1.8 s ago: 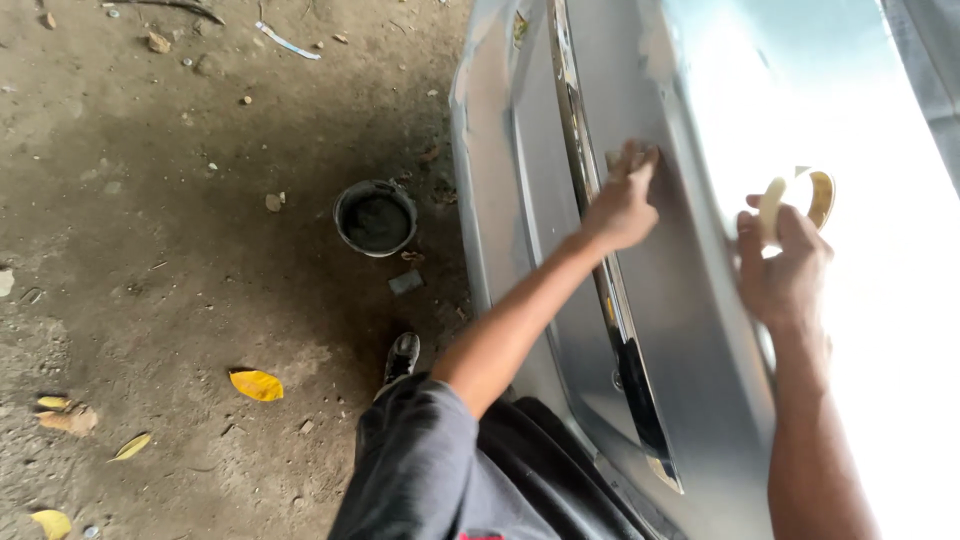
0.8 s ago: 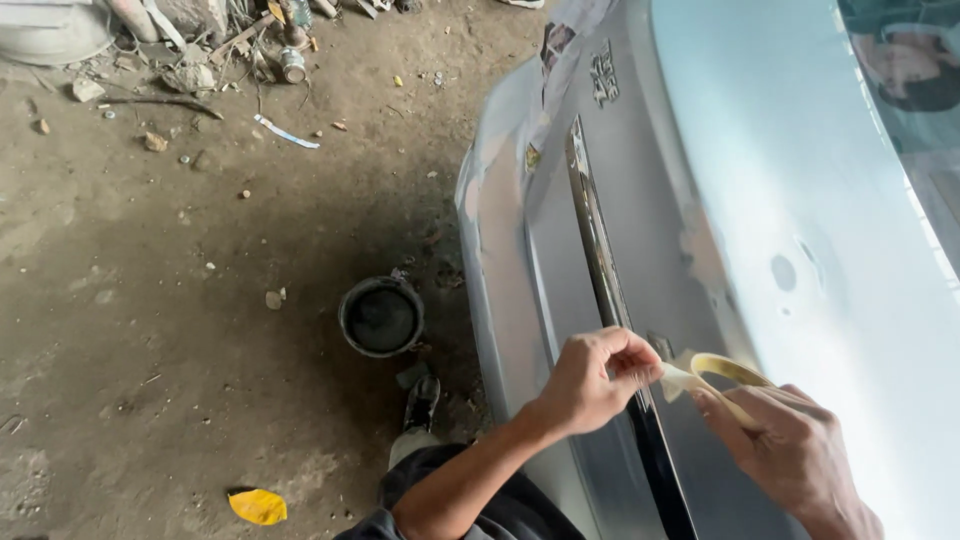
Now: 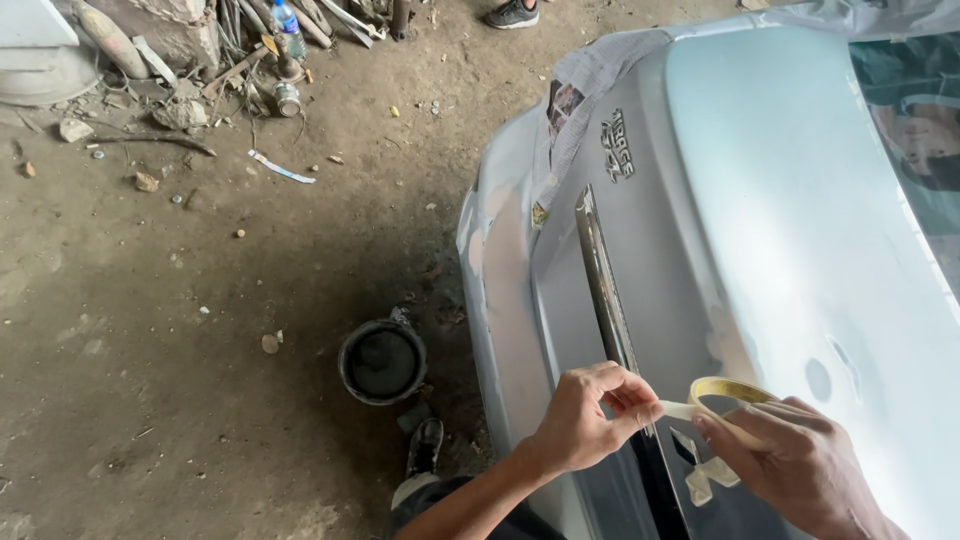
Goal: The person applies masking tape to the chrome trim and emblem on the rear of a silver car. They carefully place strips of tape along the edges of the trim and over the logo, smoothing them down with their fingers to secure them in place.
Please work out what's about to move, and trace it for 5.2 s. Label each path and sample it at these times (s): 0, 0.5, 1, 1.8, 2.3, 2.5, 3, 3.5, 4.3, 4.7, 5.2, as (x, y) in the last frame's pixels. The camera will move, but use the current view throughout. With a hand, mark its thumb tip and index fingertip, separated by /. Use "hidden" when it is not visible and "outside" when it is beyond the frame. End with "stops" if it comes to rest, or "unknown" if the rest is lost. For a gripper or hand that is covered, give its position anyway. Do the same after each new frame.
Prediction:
roll of beige masking tape: (734, 409) (761, 479) (738, 459) (758, 522) outside outside (397, 451) (462, 405) (588, 400) (602, 407) (608, 409)
left hand: (658, 408)/(653, 400) (663, 448)/(661, 447) (676, 507)/(688, 512) (651, 461)/(653, 467) (595, 488)/(588, 484) (550, 469)/(546, 464) (469, 359)/(488, 347) (497, 386)/(505, 383) (638, 413)/(643, 409) (653, 418)/(660, 417) (660, 408)/(662, 405)
right hand: (702, 434)/(706, 423) (782, 519)/(762, 466) (719, 470)/(710, 441) (738, 495)/(736, 476) outside outside (427, 438)/(451, 422) (479, 406)/(488, 412) (589, 400)/(621, 408) (606, 409)/(648, 418) (610, 407)/(636, 407)

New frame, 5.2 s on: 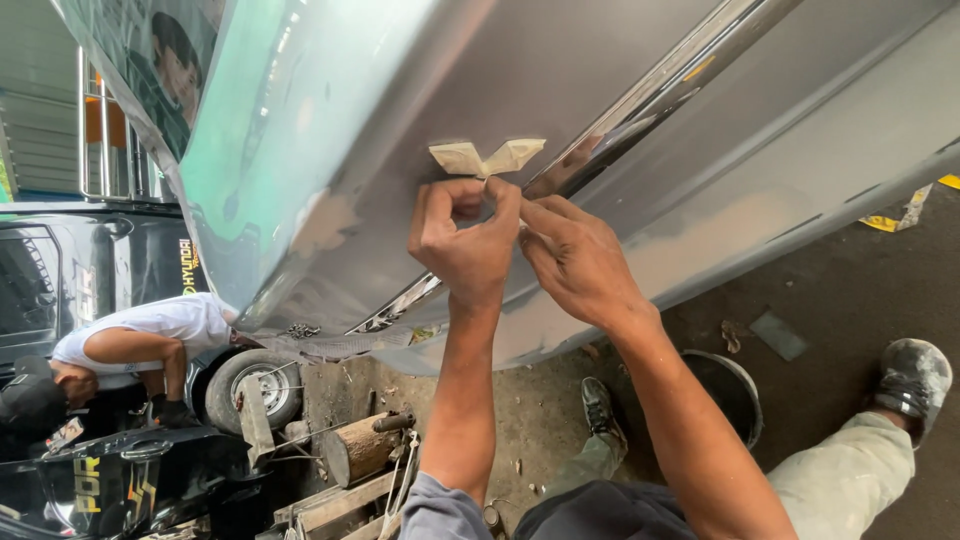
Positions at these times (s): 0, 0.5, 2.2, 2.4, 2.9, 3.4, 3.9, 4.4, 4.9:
roll of beige masking tape: (527, 246) (526, 237) (505, 252) (496, 251) (479, 269) (480, 272) (452, 273) (421, 282) (412, 237)
left hand: (488, 180)/(475, 187) (491, 174)/(464, 183) (509, 199)/(517, 174) (477, 142)/(498, 151) (485, 178)/(488, 167) (385, 272)/(380, 260) (441, 305)/(437, 286) (427, 290)/(402, 280) (530, 195)/(513, 192)
right hand: (530, 237)/(512, 203) (530, 240)/(509, 192) (528, 218)/(521, 175) (532, 235)/(522, 189) (500, 243)/(499, 192) (504, 244)/(505, 194) (559, 272)/(543, 243) (421, 300)/(396, 285) (429, 229)/(408, 240)

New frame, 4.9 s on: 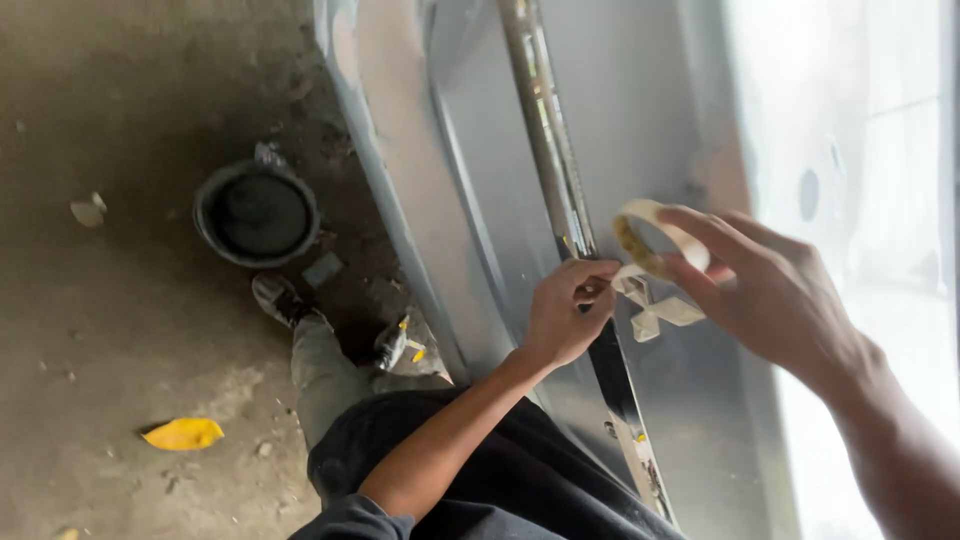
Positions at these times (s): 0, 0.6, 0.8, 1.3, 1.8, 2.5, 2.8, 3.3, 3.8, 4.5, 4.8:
roll of beige masking tape: (660, 240) (596, 217) (575, 203) (602, 199) (670, 242) (703, 282) (705, 283) (596, 202) (618, 189) (680, 257) (694, 288)
left hand: (611, 288)/(614, 265) (629, 295)/(625, 280) (625, 298)/(622, 274) (637, 285)/(624, 254) (611, 274)/(619, 260) (624, 296)/(625, 263) (622, 304)/(625, 266) (621, 289)/(620, 267) (624, 276)/(625, 259) (608, 284)/(609, 263) (610, 292)/(612, 267)
right hand: (664, 277)/(656, 224) (617, 226)/(609, 184) (583, 201)/(565, 175) (614, 209)/(603, 168) (685, 271)/(699, 231) (714, 314)/(752, 284) (716, 315)/(754, 284) (622, 207)/(619, 162) (640, 200)/(633, 155) (695, 292)/(714, 252) (703, 317)/(744, 291)

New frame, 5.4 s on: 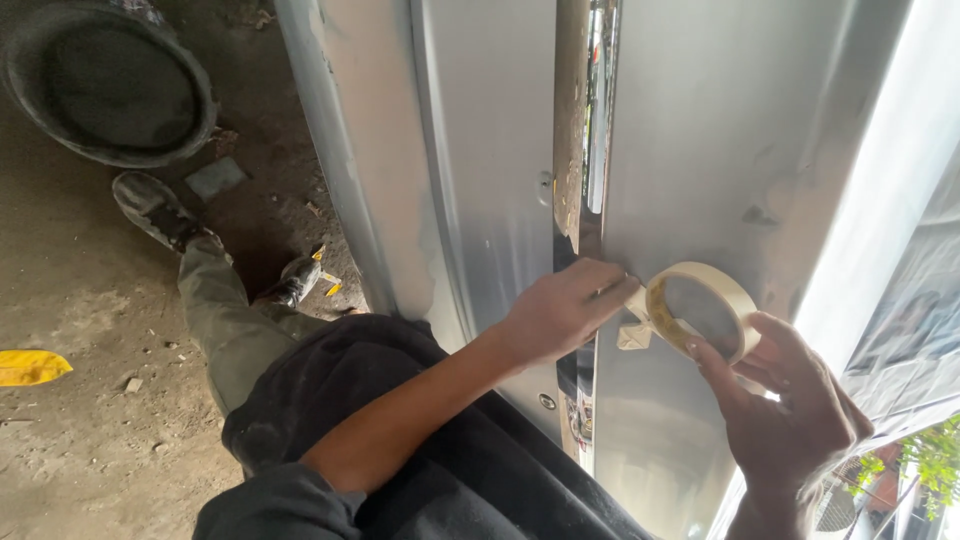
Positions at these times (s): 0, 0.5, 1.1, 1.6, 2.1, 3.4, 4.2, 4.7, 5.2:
roll of beige masking tape: (701, 314) (703, 310) (623, 216) (634, 169) (662, 124) (806, 339) (765, 378) (761, 377) (746, 414)
left hand: (608, 310)/(635, 283) (601, 289)/(610, 265) (618, 330)/(625, 281) (621, 336)/(625, 282) (620, 331)/(627, 275) (629, 303)/(625, 280) (617, 296)/(640, 273) (602, 319)/(653, 295) (616, 310)/(662, 298)
right hand: (707, 342)/(755, 325) (715, 340)/(760, 319) (629, 197)/(621, 159) (638, 132)/(632, 99) (646, 81)/(647, 56) (854, 338)/(897, 327) (798, 386)/(832, 379) (784, 377)/(827, 368) (744, 419)/(790, 403)

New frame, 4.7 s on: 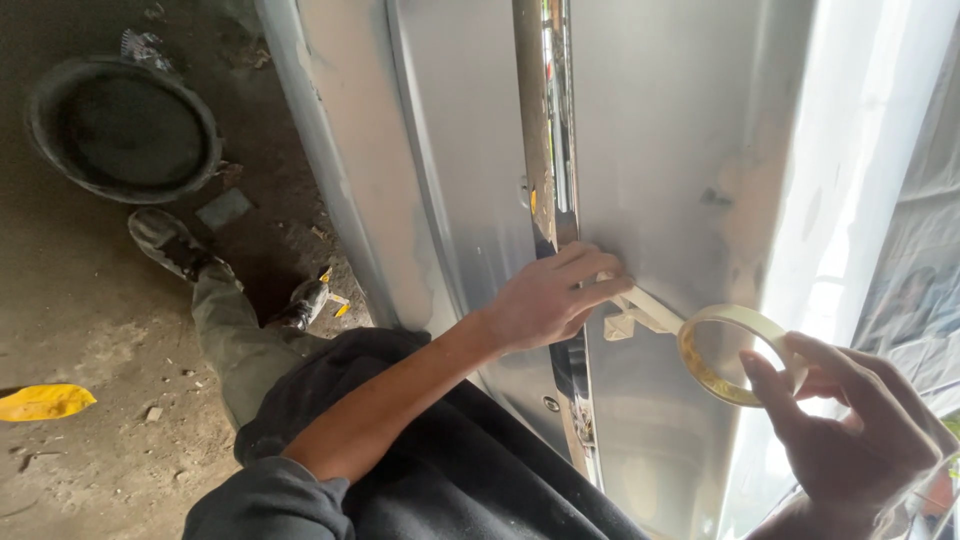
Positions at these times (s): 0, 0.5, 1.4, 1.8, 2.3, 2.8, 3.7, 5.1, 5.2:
roll of beige masking tape: (739, 355) (723, 391) (667, 395) (623, 390) (646, 404) (622, 393) (600, 356) (571, 419) (562, 408)
left hand: (586, 312)/(630, 284) (598, 302)/(640, 287) (593, 310)/(637, 306) (573, 307)/(629, 310) (556, 299)/(607, 311) (567, 301)/(618, 311) (559, 290)/(607, 300) (608, 315)/(618, 312) (610, 313)/(624, 311)
right hand: (761, 354)/(801, 341) (722, 396)/(764, 376) (644, 416)/(682, 404) (576, 414)/(610, 387) (626, 423)/(659, 410) (591, 392)/(621, 392) (612, 332)/(622, 336) (601, 401)/(605, 400) (594, 392)/(596, 390)

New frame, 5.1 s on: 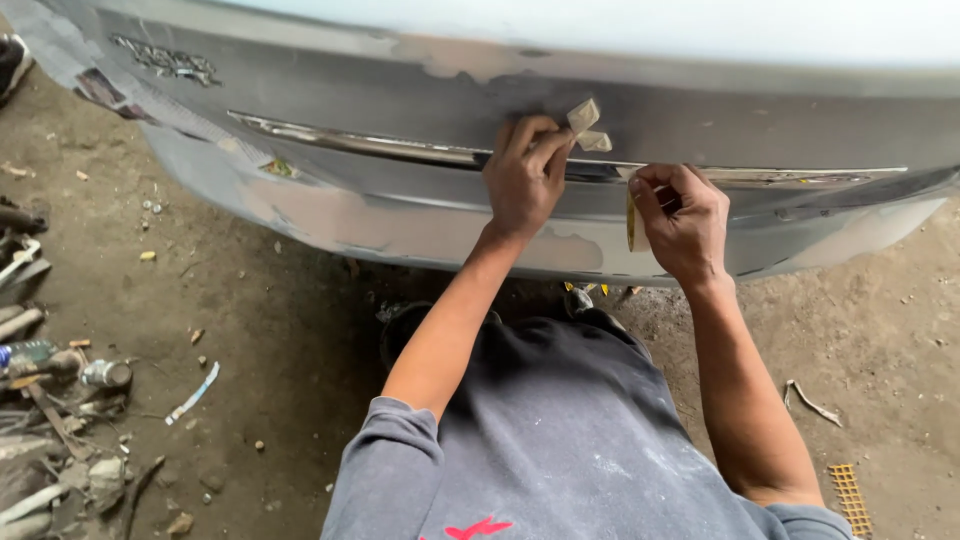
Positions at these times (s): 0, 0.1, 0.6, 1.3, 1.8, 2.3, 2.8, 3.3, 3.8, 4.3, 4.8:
roll of beige masking tape: (636, 214) (630, 214) (602, 200) (590, 188) (603, 216) (600, 246) (626, 270) hidden hidden hidden (681, 289)
left hand: (570, 140)/(567, 133) (566, 140)/(564, 130) (547, 153)/(548, 129) (533, 145)/(535, 121) (559, 130)/(547, 126) (554, 158)/(540, 133) (589, 172)/(522, 143) (554, 167)/(530, 143) (534, 170)/(492, 149) (558, 179)/(531, 150) (650, 271)/(637, 267)
right hand: (636, 181)/(642, 174) (631, 180)/(637, 174) (565, 134)/(586, 151) (556, 152)/(585, 158) (578, 174)/(597, 166) (585, 216)/(595, 204) (616, 246)/(621, 228) (619, 256)/(621, 245) (674, 265)/(663, 256) (680, 264)/(665, 251) (665, 281)/(650, 269)

